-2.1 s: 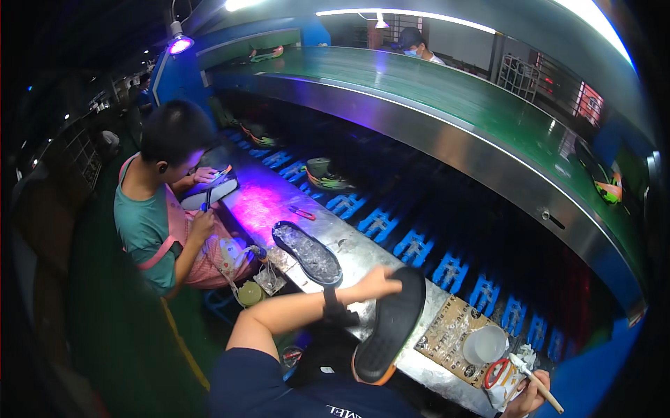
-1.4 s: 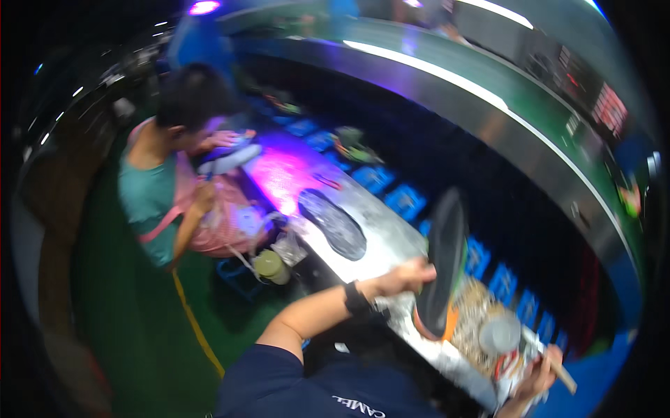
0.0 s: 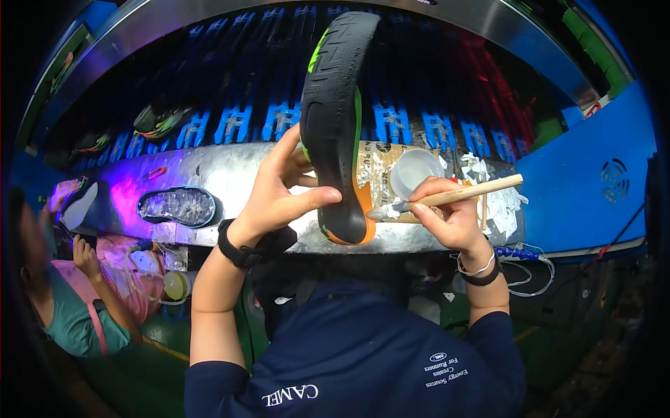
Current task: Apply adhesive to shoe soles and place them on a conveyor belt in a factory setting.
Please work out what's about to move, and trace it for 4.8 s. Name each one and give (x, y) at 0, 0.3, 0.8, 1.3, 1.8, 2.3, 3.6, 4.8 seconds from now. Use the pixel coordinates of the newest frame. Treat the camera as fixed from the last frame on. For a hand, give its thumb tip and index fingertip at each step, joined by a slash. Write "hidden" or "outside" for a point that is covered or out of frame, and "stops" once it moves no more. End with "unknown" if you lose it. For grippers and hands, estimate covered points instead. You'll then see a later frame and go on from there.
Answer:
black shoe sole with orange and green trim: (335, 131) (346, 135) (354, 119) (339, 130) (342, 136) (347, 142) (364, 169) outside
wooden-handled glue brush: (448, 196) (445, 185) (447, 196) (447, 195) (450, 187) (447, 190) (451, 182) (556, 246)
left hand: (337, 198)/(322, 120) (342, 201)/(330, 120) (348, 207)/(320, 106) (347, 193)/(326, 113) (351, 178)/(332, 117) (355, 179)/(336, 122) (369, 196)/(356, 152) outside
right hand: (417, 208)/(416, 200) (411, 195)/(411, 187) (414, 212)/(414, 207) (415, 205)/(416, 200) (415, 188)/(417, 184) (410, 195)/(410, 188) (420, 173)/(422, 173) (548, 239)/(549, 231)

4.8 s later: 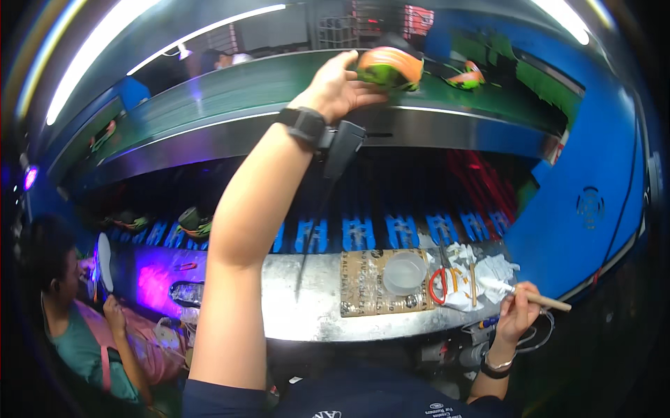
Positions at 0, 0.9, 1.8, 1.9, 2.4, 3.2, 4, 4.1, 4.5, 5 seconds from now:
black shoe sole with orange and green trim: (389, 67) (412, 80) stops
wooden-handled glue brush: (527, 296) (411, 267) (391, 271) stops
milk tea cup with red lid and straw: hidden hidden hidden hidden hidden hidden (532, 215) (461, 276) (349, 373) (348, 372)
left hand: (357, 59)/(369, 77) (293, 355)/(290, 347) (296, 353)/(291, 358) (296, 352)/(291, 358) (297, 350)/(293, 352) (298, 345)/(294, 348) (295, 350)/(290, 352) (294, 348)/(291, 349) (293, 351)/(289, 355) (292, 350)/(288, 354)
right hand: (522, 293)/(523, 286) (418, 271)/(413, 262) (423, 287)/(401, 275) (418, 283)/(400, 273) (485, 221)/(486, 208) unknown

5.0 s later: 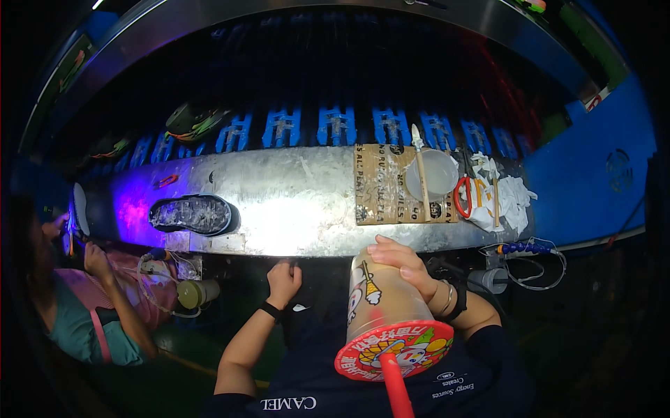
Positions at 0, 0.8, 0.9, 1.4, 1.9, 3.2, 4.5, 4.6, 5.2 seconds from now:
milk tea cup with red lid and straw: (389, 313) (387, 307) (386, 307) (388, 297) (400, 207) (369, 242) (368, 245) (377, 250) (455, 288)
right hand: (378, 295)/(395, 274) (372, 286)/(390, 267) (371, 287)/(388, 266) (362, 283)/(387, 245) (362, 253)/(374, 214) (368, 239)/(356, 221) (349, 278)/(352, 239) (361, 279)/(359, 241) (437, 273)/(479, 240)

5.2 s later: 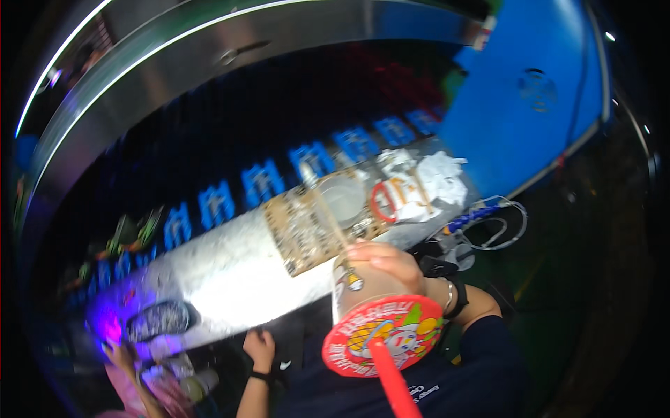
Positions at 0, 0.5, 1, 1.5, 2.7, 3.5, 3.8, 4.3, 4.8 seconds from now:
milk tea cup with red lid and straw: (375, 311) (343, 330) (334, 330) hidden (336, 291) (311, 243) stops
left hand: (264, 331)/(261, 336) (265, 334)/(263, 341) (264, 334)/(263, 341) (264, 335)/(263, 343) (268, 336)/(266, 342) (273, 323)/(268, 317) stops
right hand: (357, 301)/(371, 263) (328, 322)/(328, 289) (323, 317)/(323, 289) unknown

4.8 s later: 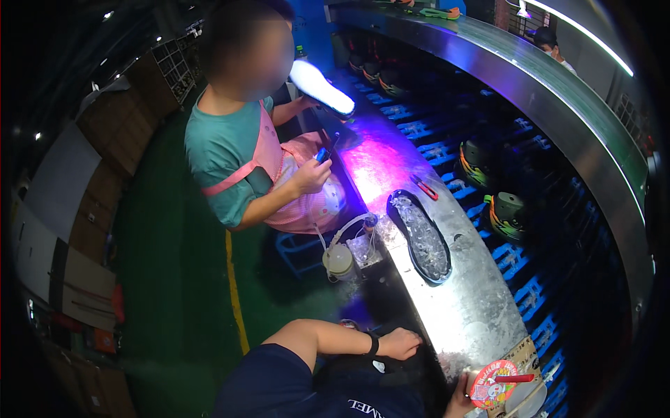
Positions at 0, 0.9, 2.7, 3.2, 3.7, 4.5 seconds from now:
milk tea cup with red lid and straw: (492, 386) (485, 388) (427, 382) (430, 380) (447, 369) (461, 364)
right hand: (463, 378)/(478, 373) (459, 379)/(464, 378) (416, 368)/(457, 361) (434, 363)/(462, 354) (447, 353)/(452, 331) (413, 367)/(441, 342)

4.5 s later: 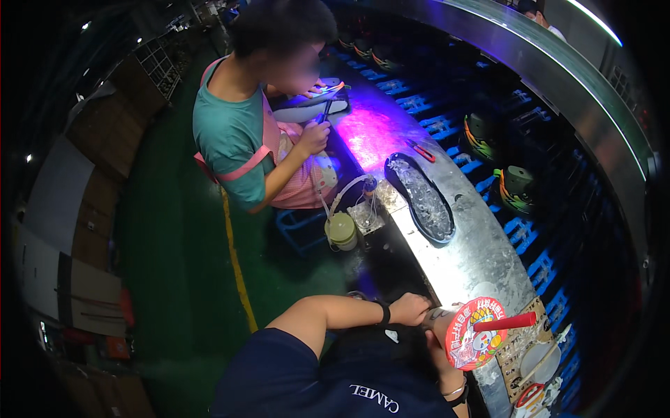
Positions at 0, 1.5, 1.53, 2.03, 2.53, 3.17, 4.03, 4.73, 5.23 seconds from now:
milk tea cup with red lid and straw: (468, 332) (468, 333) (468, 334) (438, 342) (443, 343) (448, 345) (472, 300) (479, 326) (456, 348)
right hand: (418, 335)/(447, 308) (425, 338)/(447, 313) (425, 338)/(448, 313) (437, 323)/(466, 310) (433, 328)/(474, 320) (437, 329)/(478, 314) (438, 310)/(461, 292) (455, 314)/(478, 294) (446, 331)/(490, 324)

